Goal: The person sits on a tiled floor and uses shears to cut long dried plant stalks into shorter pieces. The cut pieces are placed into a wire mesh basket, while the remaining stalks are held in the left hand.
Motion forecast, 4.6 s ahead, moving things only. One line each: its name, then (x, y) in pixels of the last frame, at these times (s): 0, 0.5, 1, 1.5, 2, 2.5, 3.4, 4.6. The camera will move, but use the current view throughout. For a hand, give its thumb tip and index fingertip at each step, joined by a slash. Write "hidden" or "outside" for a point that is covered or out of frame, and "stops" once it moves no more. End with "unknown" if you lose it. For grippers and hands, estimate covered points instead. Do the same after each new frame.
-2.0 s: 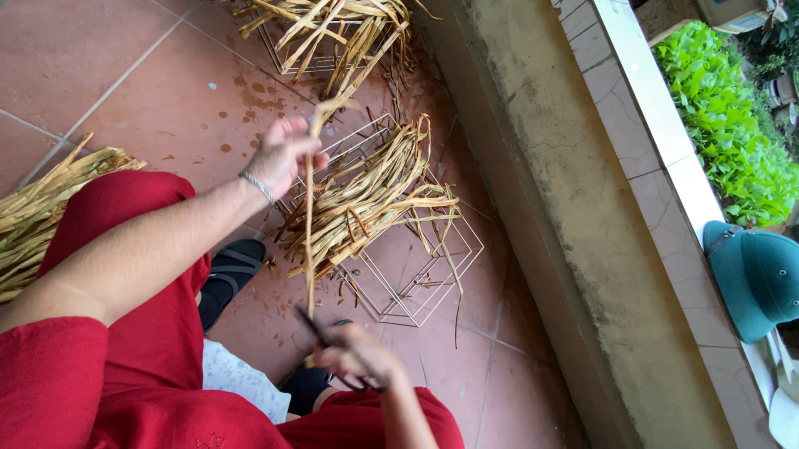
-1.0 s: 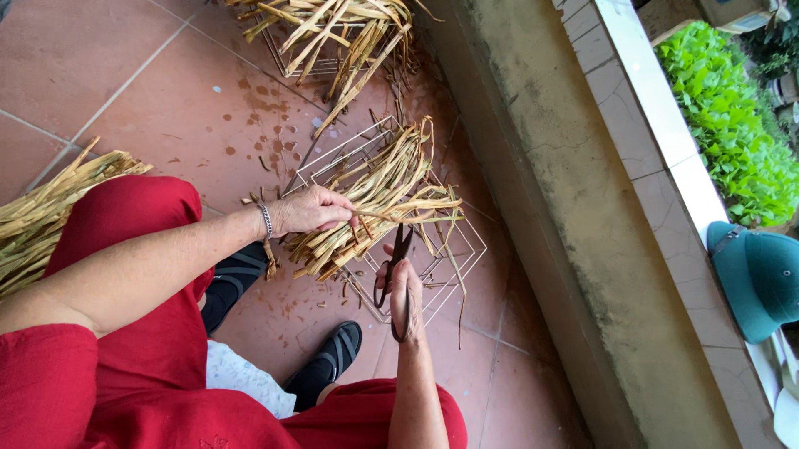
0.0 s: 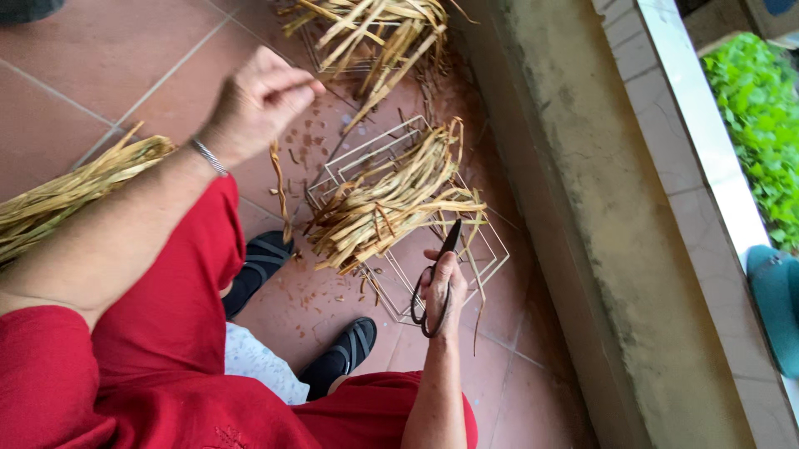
black metal shears: (438, 268) (443, 265) (449, 266) (441, 261) (443, 264) (443, 259) (431, 254) (418, 259)
dried plant stalk: (272, 125) outside outside hidden hidden hidden hidden hidden
dried plant stalk: hidden hidden hidden hidden hidden (377, 202) (381, 229) (380, 232)
left hand: (308, 94)/(311, 88) outside outside (89, 85)/(99, 79) (332, 219)/(346, 215) (369, 204)/(370, 195) (400, 232)/(402, 221) (413, 224)/(413, 221)
right hand: (451, 254)/(427, 256) (452, 238)/(431, 245) (453, 246)/(436, 253) (427, 255)/(436, 251) (425, 260)/(440, 253) (427, 252)/(441, 246) (431, 245)/(418, 239) (419, 254)/(406, 244)

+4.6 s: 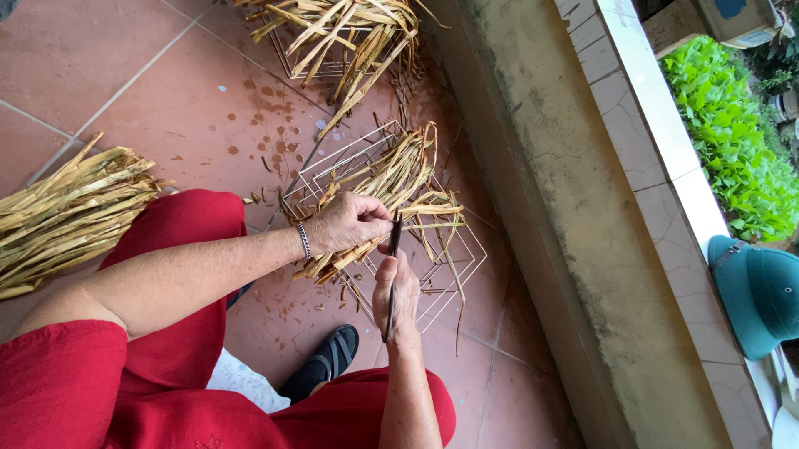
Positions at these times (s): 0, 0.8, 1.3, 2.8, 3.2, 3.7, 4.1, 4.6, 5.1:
black metal shears: (393, 262) (429, 270) (331, 335) (418, 270) (412, 271) (419, 269) (415, 264) (392, 271) (390, 269)
dried plant stalk: (356, 237) (362, 246) (324, 238) (371, 254) (376, 248) (369, 248) (345, 279) (333, 266) (333, 271)
left hand: (387, 228)/(388, 225) (378, 228)/(376, 224) (352, 188)/(348, 195) (374, 266)/(383, 256) (389, 252)/(396, 240) (386, 250)/(390, 243) (389, 243)/(393, 237) (386, 231)/(390, 230) (388, 226)/(392, 228)
right hand: (393, 258)/(382, 248) (425, 251)/(418, 263) (312, 343)/(313, 342) (408, 254)/(403, 254) (399, 254)/(396, 251) (400, 255)/(402, 253) (410, 252)/(398, 247) (392, 259)/(380, 251) (389, 259)/(380, 245)

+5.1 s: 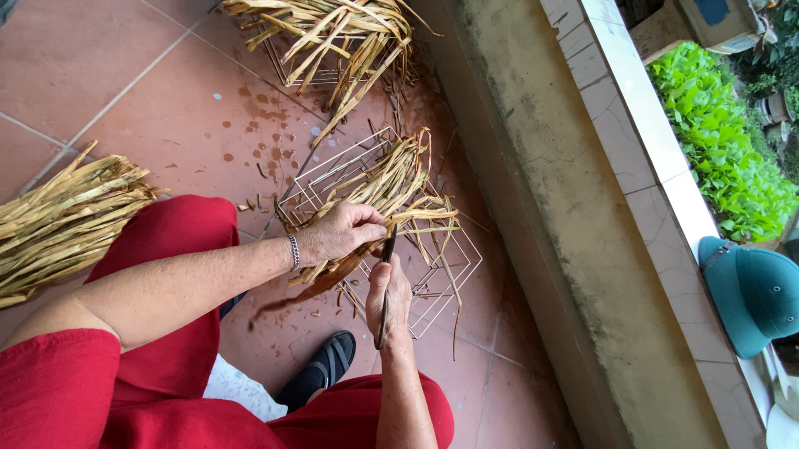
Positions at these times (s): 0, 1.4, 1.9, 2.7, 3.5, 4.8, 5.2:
black metal shears: (386, 274) (386, 273) (384, 269) (429, 262) (427, 260) (415, 305) (424, 309)
dried plant stalk: (330, 277) (323, 274) (323, 271) (57, 127) outside hidden hidden
left hand: (383, 232)/(388, 233) (383, 239)/(383, 241) (382, 236)/(387, 237) outside outside (320, 236)/(330, 235) (348, 246)/(347, 243)
right hand: (385, 264)/(376, 250) (386, 265)/(373, 258) (399, 263)/(370, 254) (440, 237)/(422, 234) (412, 246)/(418, 242) (394, 302)/(414, 302) (404, 308)/(423, 304)

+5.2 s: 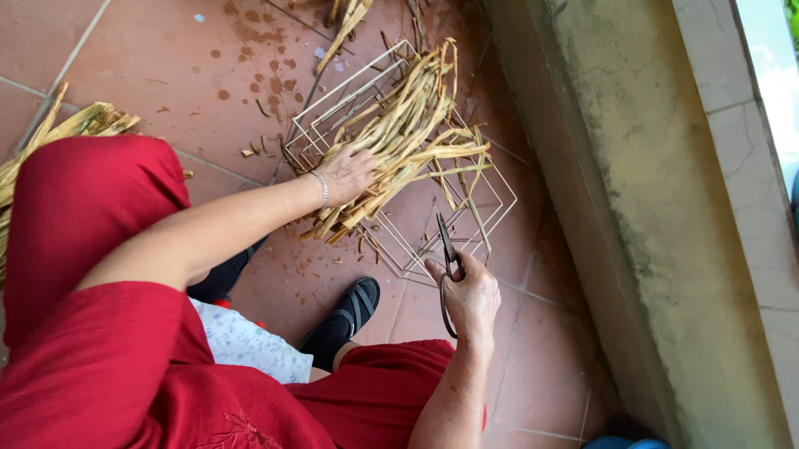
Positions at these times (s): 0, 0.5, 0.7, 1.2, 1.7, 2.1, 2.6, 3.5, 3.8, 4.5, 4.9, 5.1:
black metal shears: (449, 264) (456, 268) (462, 269) (475, 288) (473, 299) (473, 297) (473, 296) (479, 287) (482, 260) (480, 213) (452, 217) (442, 213)
dried plant stalk: hidden hidden hidden hidden hidden hidden hidden (416, 132) (424, 48) (417, 195) (400, 182) (398, 185)
bunch of dried plant stalks: (390, 137) (383, 137) (379, 138) (379, 138) (380, 145) (383, 143) (369, 126) stops
left hand: (363, 189)/(362, 185) (370, 205)/(364, 196) (382, 201)/(379, 190) (408, 247)/(404, 238) (379, 178)/(347, 136) (373, 162)/(356, 129) (348, 124)/(336, 104) (406, 144)/(400, 143) (418, 74)/(410, 75) (428, 202)/(426, 176) (439, 160)/(448, 147) (435, 161)/(440, 155)
right hand: (426, 264)/(449, 257) (432, 269)/(456, 263) (437, 268)/(461, 262) (453, 285)/(476, 278) (451, 296)/(473, 291) (450, 296)/(473, 287) (449, 293)/(473, 286) (459, 275)/(475, 277) (476, 243)/(470, 238) (455, 202)/(478, 185) (448, 194)/(443, 184) (434, 200)/(442, 182)

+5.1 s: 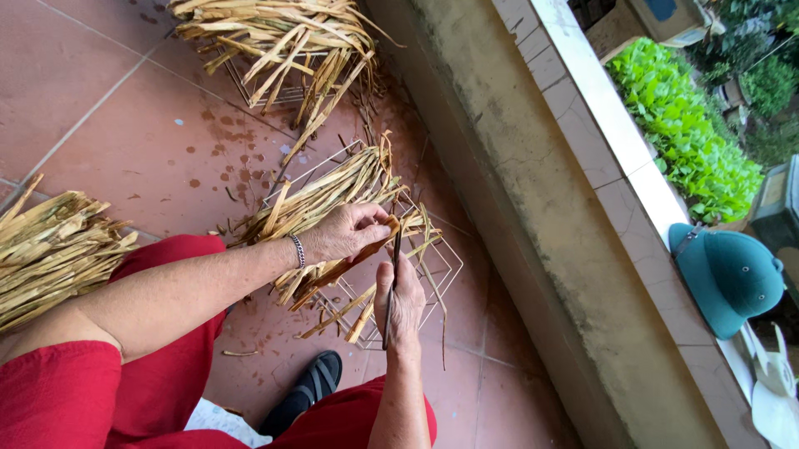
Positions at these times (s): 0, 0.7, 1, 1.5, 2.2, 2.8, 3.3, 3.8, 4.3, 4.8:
black metal shears: (393, 274) (388, 275) (389, 278) (410, 278) (338, 368) (304, 387) (383, 316) (407, 316) (408, 321) (433, 317)
dried plant stalk: (356, 253) (352, 258) (351, 263) (359, 281) (343, 250) (307, 227) (287, 256) (292, 255) (293, 255) (307, 219)
left hand: (385, 232)/(390, 227) (386, 236)/(393, 236) (386, 244)/(391, 245) (374, 272)/(384, 243) (358, 207)/(362, 222) (352, 178)/(361, 175) (355, 237)/(372, 237) (347, 253)/(366, 252) (343, 255)/(362, 257) (333, 201)/(343, 199)
right hand: (386, 263)/(392, 249) (380, 267)/(384, 265) (384, 265)/(383, 265) (401, 266)/(400, 265) (323, 382)/(319, 378) (281, 405)/(288, 386) (407, 312)/(370, 297) (424, 315)/(397, 294) (424, 315)/(391, 311) (456, 306)/(420, 300)

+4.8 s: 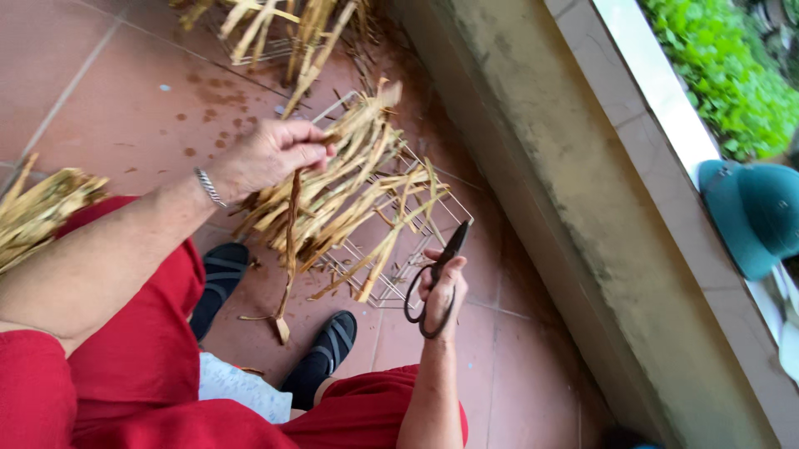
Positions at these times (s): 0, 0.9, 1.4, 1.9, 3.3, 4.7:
black metal shears: (441, 272) (432, 242) (430, 252) (445, 253) (462, 265) (374, 248)
dried plant stalk: (297, 175) outside hidden hidden hidden hidden
dried plant stalk: hidden hidden hidden hidden (373, 240) (347, 225)
left hand: (323, 153)/(334, 151) outside unknown
right hand: (464, 259)/(426, 255) (451, 220)/(419, 229) (445, 225)/(416, 236) (438, 240)/(431, 237) (458, 250)/(455, 241) (360, 239)/(378, 232)

